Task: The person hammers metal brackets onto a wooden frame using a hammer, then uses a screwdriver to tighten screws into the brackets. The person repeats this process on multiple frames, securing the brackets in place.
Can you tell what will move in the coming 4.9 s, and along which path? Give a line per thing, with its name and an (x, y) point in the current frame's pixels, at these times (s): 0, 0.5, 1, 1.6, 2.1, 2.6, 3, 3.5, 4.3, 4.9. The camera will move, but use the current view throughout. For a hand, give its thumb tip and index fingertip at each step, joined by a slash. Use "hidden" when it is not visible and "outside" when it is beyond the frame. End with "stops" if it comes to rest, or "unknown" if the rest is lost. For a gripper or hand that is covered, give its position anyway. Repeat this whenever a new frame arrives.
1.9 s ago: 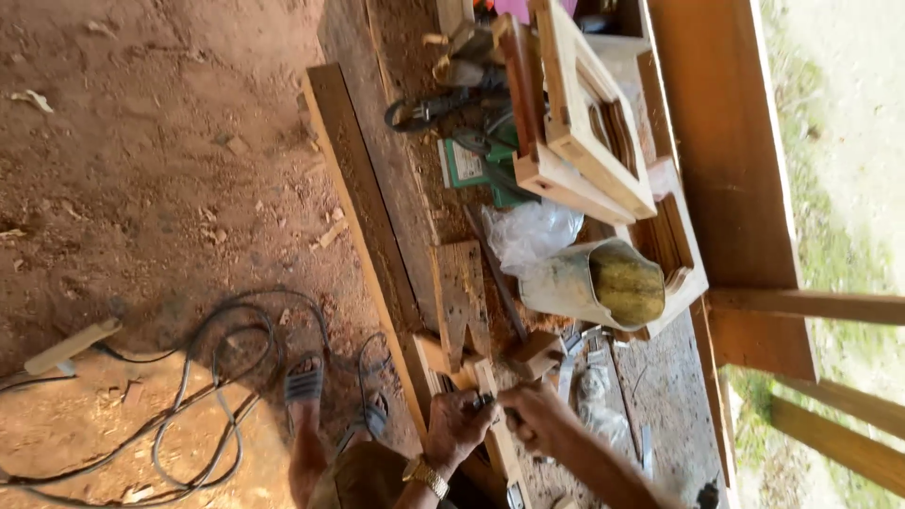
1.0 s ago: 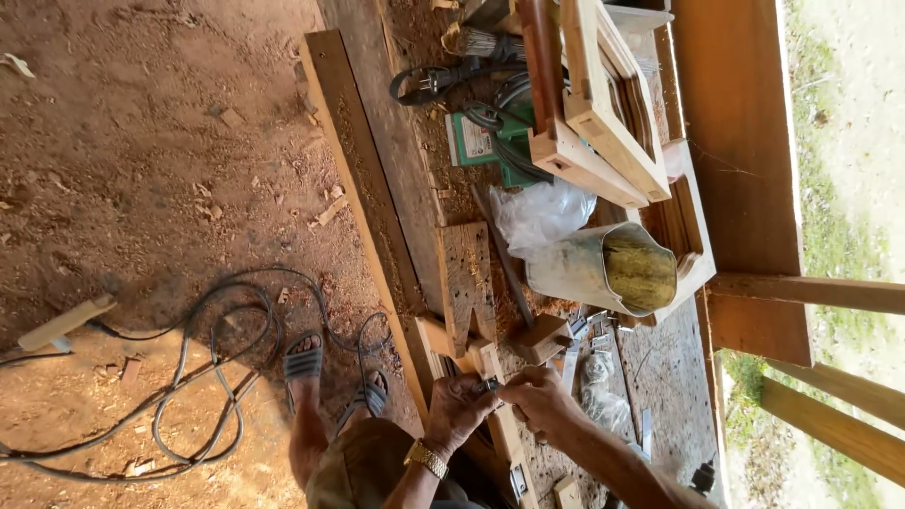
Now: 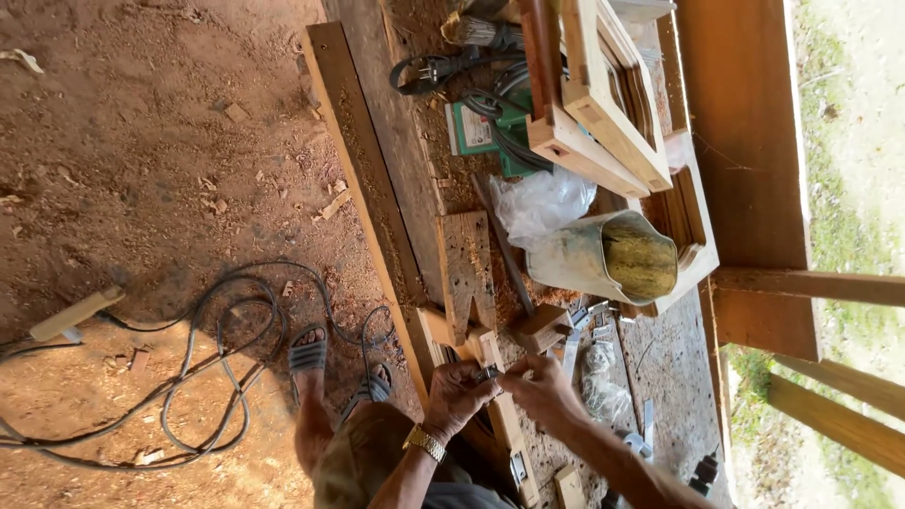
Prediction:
screwdriver with dark handle: hidden hidden hidden hidden hidden (561, 450) (557, 434) (539, 424) (535, 417) (516, 386)
left hand: (503, 387)/(488, 395) (501, 387)/(486, 395) (494, 376)/(492, 377) (498, 380)/(494, 387) (505, 372)/(486, 372) (517, 387)/(504, 392) (518, 384)/(507, 384) (518, 379)/(502, 384) (513, 382)/(499, 375) (515, 372)/(497, 370)
right hand: (504, 386)/(506, 386) (507, 385)/(507, 386) (506, 380)/(508, 349) (505, 388)/(502, 369) (584, 380)/(584, 378) (541, 450)/(554, 434) (542, 438)/(552, 422) (534, 431)/(538, 409) (530, 422)/(531, 402) (533, 400)/(528, 395)

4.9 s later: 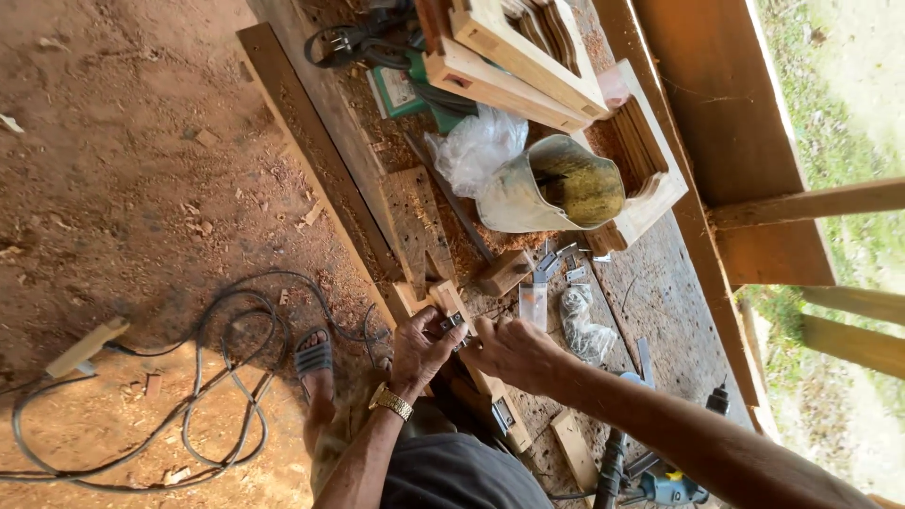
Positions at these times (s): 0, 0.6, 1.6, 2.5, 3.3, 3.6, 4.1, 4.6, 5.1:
left hand: (465, 324)/(450, 326) (456, 332)/(446, 326) (452, 331)/(446, 317) (455, 340)/(446, 340) (455, 334)/(448, 325) (457, 336)/(442, 320) (444, 327)/(434, 329) (450, 332)/(436, 338) (447, 330)/(441, 327)
right hand: (493, 353)/(489, 348) (478, 353)/(475, 349) (470, 348)/(473, 348) (471, 360)/(477, 364) (477, 344)/(476, 350) (479, 345)/(460, 334) (471, 346)/(471, 352) (471, 357)/(469, 349) (472, 354)/(474, 349)

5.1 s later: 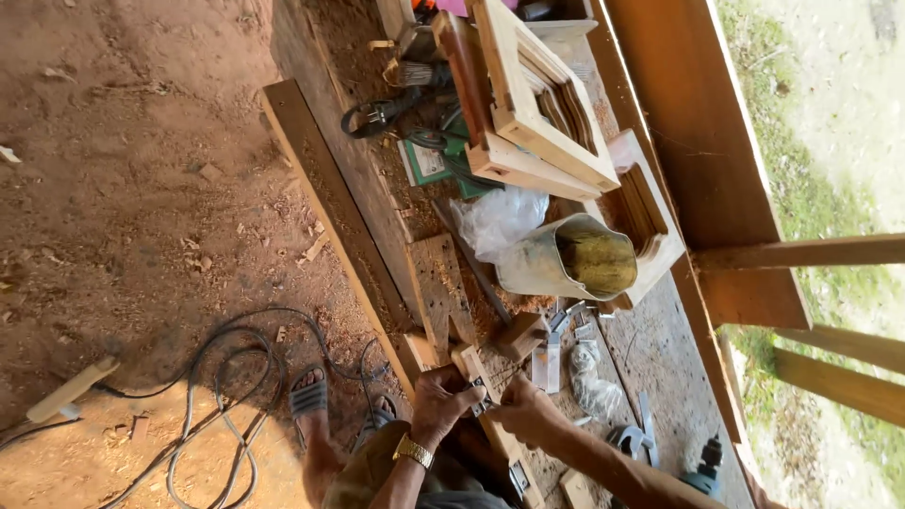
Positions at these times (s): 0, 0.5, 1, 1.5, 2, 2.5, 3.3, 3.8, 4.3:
left hand: (480, 391)/(473, 387) (485, 387)/(465, 391) (477, 389)/(464, 390) (484, 397)/(472, 396) (483, 390)/(471, 391) (482, 390)/(471, 388) (477, 403)/(457, 408) unknown

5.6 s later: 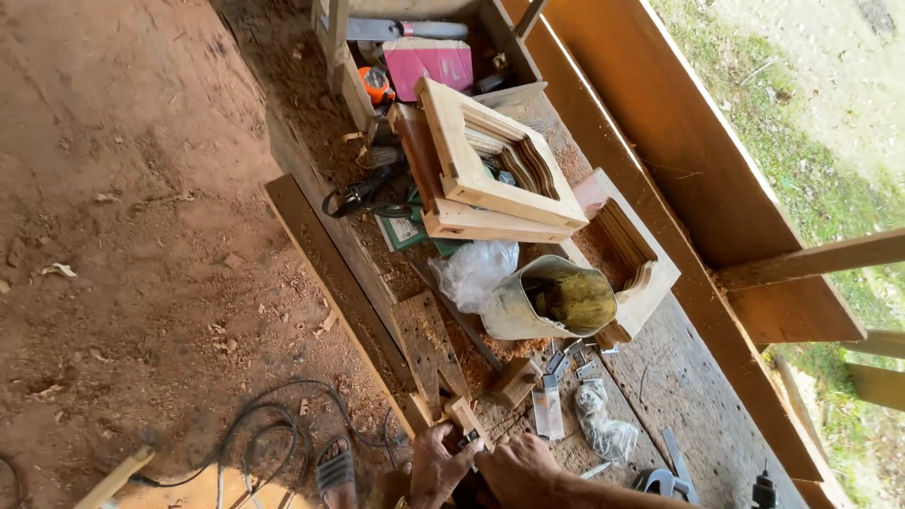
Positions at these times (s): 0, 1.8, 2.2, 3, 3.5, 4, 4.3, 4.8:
screwdriver with dark handle: hidden hidden (544, 494) (526, 487) hidden hidden hidden hidden
left hand: (478, 443)/(449, 429) (487, 438)/(470, 450) (504, 441)/(479, 451) (500, 455)/(477, 472) (495, 449)/(481, 463) (483, 452)/(471, 461) (482, 453)/(464, 466) (483, 448)/(469, 456)
right hand: (490, 468)/(504, 467) outside (542, 506)/(541, 487) (522, 488)/(520, 475) (511, 487)/(507, 461) (493, 481)/(497, 470) (490, 487)/(500, 476) (499, 474)/(506, 458)

